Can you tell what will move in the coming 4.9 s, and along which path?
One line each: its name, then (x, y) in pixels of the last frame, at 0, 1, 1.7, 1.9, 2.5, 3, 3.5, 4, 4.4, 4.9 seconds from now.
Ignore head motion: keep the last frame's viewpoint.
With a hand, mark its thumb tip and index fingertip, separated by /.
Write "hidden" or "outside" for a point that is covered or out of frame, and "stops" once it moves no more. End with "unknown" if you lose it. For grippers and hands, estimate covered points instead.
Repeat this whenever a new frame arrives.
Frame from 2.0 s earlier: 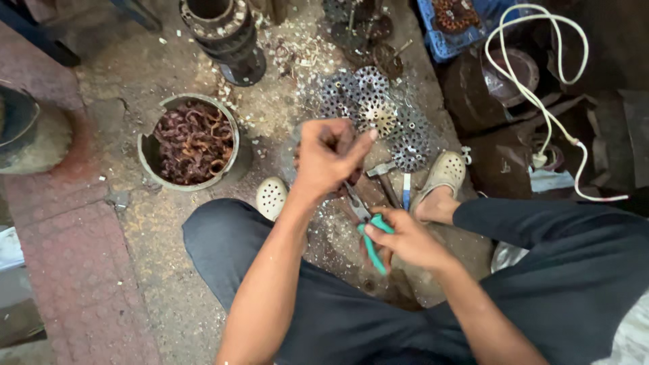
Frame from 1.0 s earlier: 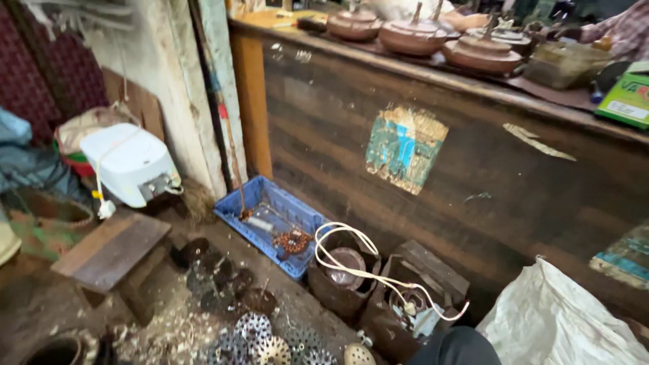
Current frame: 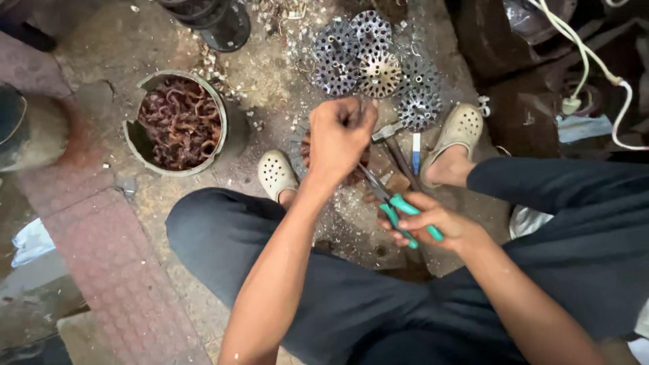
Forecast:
pliers with teal handles: (389, 203) (426, 181) (279, 111) (227, 91) (249, 65) (497, 121) (412, 181) (413, 188) (408, 188) (404, 186)
round motor stator with copper coils and shaft: (333, 152) (322, 143) (386, 216) (383, 210) (372, 198) (356, 169) (337, 132) (335, 141) stops
small copper wire coil: hidden (390, 147) (233, 100) (201, 80) hidden hidden hidden hidden hidden hidden
left hand: (371, 103)/(346, 130) (357, 89)/(348, 84) (449, 238)/(444, 220) (448, 232)/(444, 211) (452, 207)/(442, 186) (387, 127)/(370, 121) (348, 92)/(325, 118) (361, 89)/(333, 116) (367, 96)/(344, 119) (374, 107)/(344, 126)
right hand: (400, 223)/(384, 208) (434, 191)/(420, 156) (294, 138)/(286, 118) (255, 122)/(252, 96) (280, 88)/(237, 47) (495, 155)/(472, 115) (424, 207)/(409, 171) (418, 208)/(403, 175) (417, 209)/(405, 179) (404, 201)/(405, 170)

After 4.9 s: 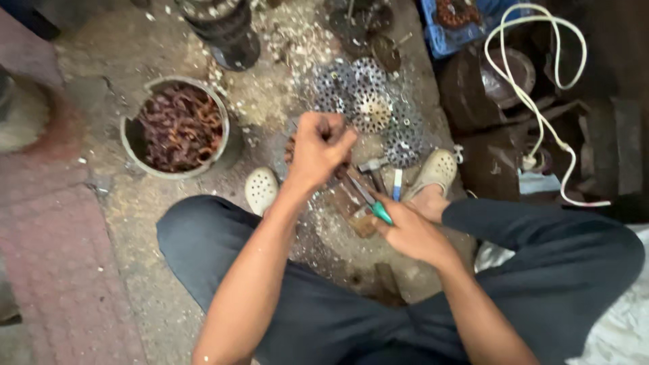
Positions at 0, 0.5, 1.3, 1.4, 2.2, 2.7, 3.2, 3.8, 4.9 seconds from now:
pliers with teal handles: (375, 205) (384, 212) (422, 239) (458, 286) (476, 325) (492, 361) (368, 220) (360, 214) (376, 242)
round motor stator with copper coils and shaft: (316, 154) (321, 149) (316, 152) (303, 150) (287, 150) (286, 149) (301, 158) (304, 153) (326, 175)
left hand: (354, 128)/(327, 142) (354, 112)/(324, 131) (346, 117)/(326, 125) (334, 114)/(309, 134) (308, 113)/(279, 139) (307, 104)/(285, 129) (335, 116)/(308, 133) (357, 135)/(332, 148) (356, 125)/(339, 143)
right hand: (375, 218)/(377, 190) (383, 230)/(379, 219) (401, 246)/(395, 239) (399, 239)/(393, 232) (379, 194)/(374, 186) (381, 237)/(373, 219) (363, 234)/(363, 213) (361, 223)/(363, 202) (385, 241)/(368, 241)

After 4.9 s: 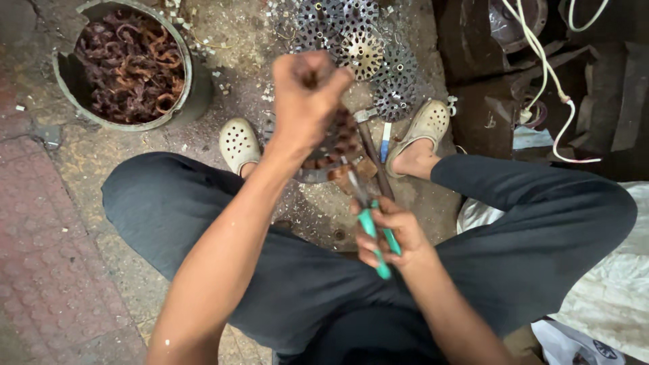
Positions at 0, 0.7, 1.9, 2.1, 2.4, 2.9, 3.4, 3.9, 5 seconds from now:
pliers with teal handles: (369, 213) (357, 196) (208, 16) (225, 12) (343, 19) (375, 171) (376, 169) (363, 209) (368, 186)
round motor stator with copper coils and shaft: (314, 138) (308, 131) (310, 168) (313, 166) (310, 144) (291, 122) (300, 120) (301, 138) (316, 132)
small copper wire coil: (350, 172) (345, 167) (149, 24) hidden hidden hidden hidden hidden hidden
left hand: (351, 75)/(330, 98) (362, 87)/(344, 106) (378, 168)/(372, 148) (376, 167)/(369, 156) (367, 129)/(355, 124) (349, 80)/(322, 95) (364, 87)/(340, 99) (365, 85)/(328, 100) (343, 65)/(324, 101)
right hand: (379, 212)/(360, 211) (367, 216)/(362, 172) (248, 46)/outside (269, 41)/outside (346, 56)/(334, 12) (386, 191)/(368, 157) (382, 188)/(368, 151) (363, 217)/(346, 214) (370, 205)/(362, 169)

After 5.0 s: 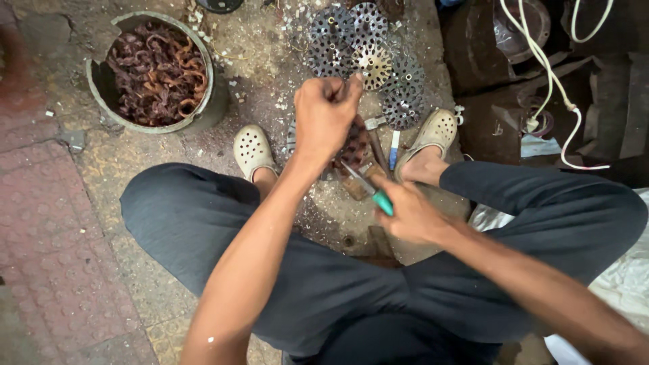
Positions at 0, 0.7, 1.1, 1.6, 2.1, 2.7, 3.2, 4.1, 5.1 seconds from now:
pliers with teal handles: (376, 195) (380, 178) (383, 189) (386, 159) (389, 165) (385, 191) (382, 155) (379, 165) (332, 49)
round motor stator with copper coils and shaft: (330, 142) (323, 125) (335, 128) (334, 116) (328, 117) (338, 124) (330, 117) (328, 123) (321, 175)
small copper wire coil: hidden hidden hidden hidden hidden hidden (351, 140) (350, 154) (279, 26)
left hand: (356, 79)/(338, 112) (359, 75)/(330, 105) (371, 92)/(336, 116) (355, 70)/(338, 103) (353, 63)/(329, 99) (355, 66)/(339, 106) (345, 45)/(341, 93) (341, 51)/(338, 96) (381, 167)/(366, 157)
right hand: (379, 213)/(371, 178) (385, 200)/(363, 171) (394, 211)/(363, 198) (396, 171)/(389, 149) (393, 190)/(378, 151) (383, 207)/(364, 183) (398, 168)/(383, 139) (388, 183)/(382, 163) (348, 83)/(318, 45)

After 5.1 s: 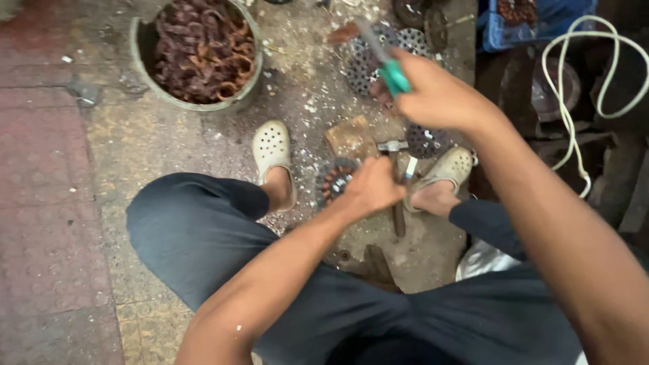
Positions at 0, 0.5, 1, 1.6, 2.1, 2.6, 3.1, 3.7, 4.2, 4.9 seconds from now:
pliers with teal handles: (388, 67) (305, 18) (420, 173) (388, 217) (394, 218) (408, 232) (404, 224) (409, 232) (434, 233) (381, 112)
round motor stator with copper coils and shaft: (343, 185) (362, 182) (366, 157) (391, 181) (374, 162) (363, 153) (361, 149) (377, 154) (382, 149) (368, 176)
small copper wire coil: hidden hidden hidden hidden hidden hidden hidden (396, 186) (415, 196) (335, 69)
left hand: (404, 189)/(390, 176) (430, 190)/(421, 177) (428, 132)/(403, 144) (434, 156)/(423, 154) (405, 119)/(385, 135) (414, 117)/(389, 145) (410, 119)/(399, 136) (422, 129)/(404, 154) (415, 116)/(407, 141) (429, 180)/(417, 164)
right hand: (397, 103)/(375, 60) (340, 58)/outside (416, 172)/(413, 170) (383, 205)/(379, 183) (382, 234)/(380, 217) (405, 256)/(395, 230) (398, 234)/(401, 216) (404, 239)/(386, 229) (435, 243)/(416, 231) (382, 137)/(372, 134)

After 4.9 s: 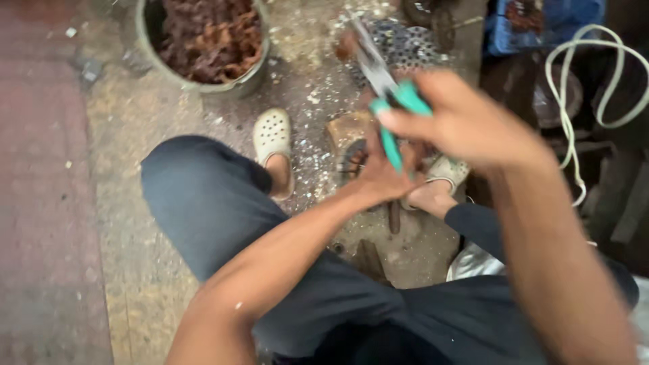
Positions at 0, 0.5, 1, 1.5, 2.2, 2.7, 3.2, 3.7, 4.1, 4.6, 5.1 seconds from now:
pliers with teal handles: (389, 95) (267, 1) outside (543, 167) (418, 228) (419, 226) (411, 214) (416, 237) (413, 227) (413, 205) (431, 210)
round motor stator with copper coils and shaft: (365, 165) (378, 162) (390, 159) (360, 151) (370, 145) (370, 142) (375, 143) (392, 142) (391, 142) (365, 140) (389, 132)
small copper wire coil: hidden hidden hidden hidden (393, 178) (391, 176) (402, 168) (400, 189) (403, 181) (385, 178) (400, 168)
left hand: (426, 174)/(415, 157) (437, 183)/(437, 169) (452, 178)/(447, 163) (414, 127)/(400, 120) (419, 118)/(395, 130) (427, 124)/(406, 126) (411, 94)/(403, 105) (429, 118)/(414, 135) (426, 118)/(418, 134) (416, 109)/(405, 112) (431, 102)/(419, 106)
right hand: (389, 121)/(378, 118) (315, 8)/(309, 4) (328, 11)/(330, 17) (518, 177)/(507, 159) (414, 241)/(402, 228) (412, 237)/(401, 230) (400, 219)/(411, 196) (420, 238)/(393, 223) (432, 268)/(394, 231) (418, 226)/(416, 188) (429, 247)/(413, 193)

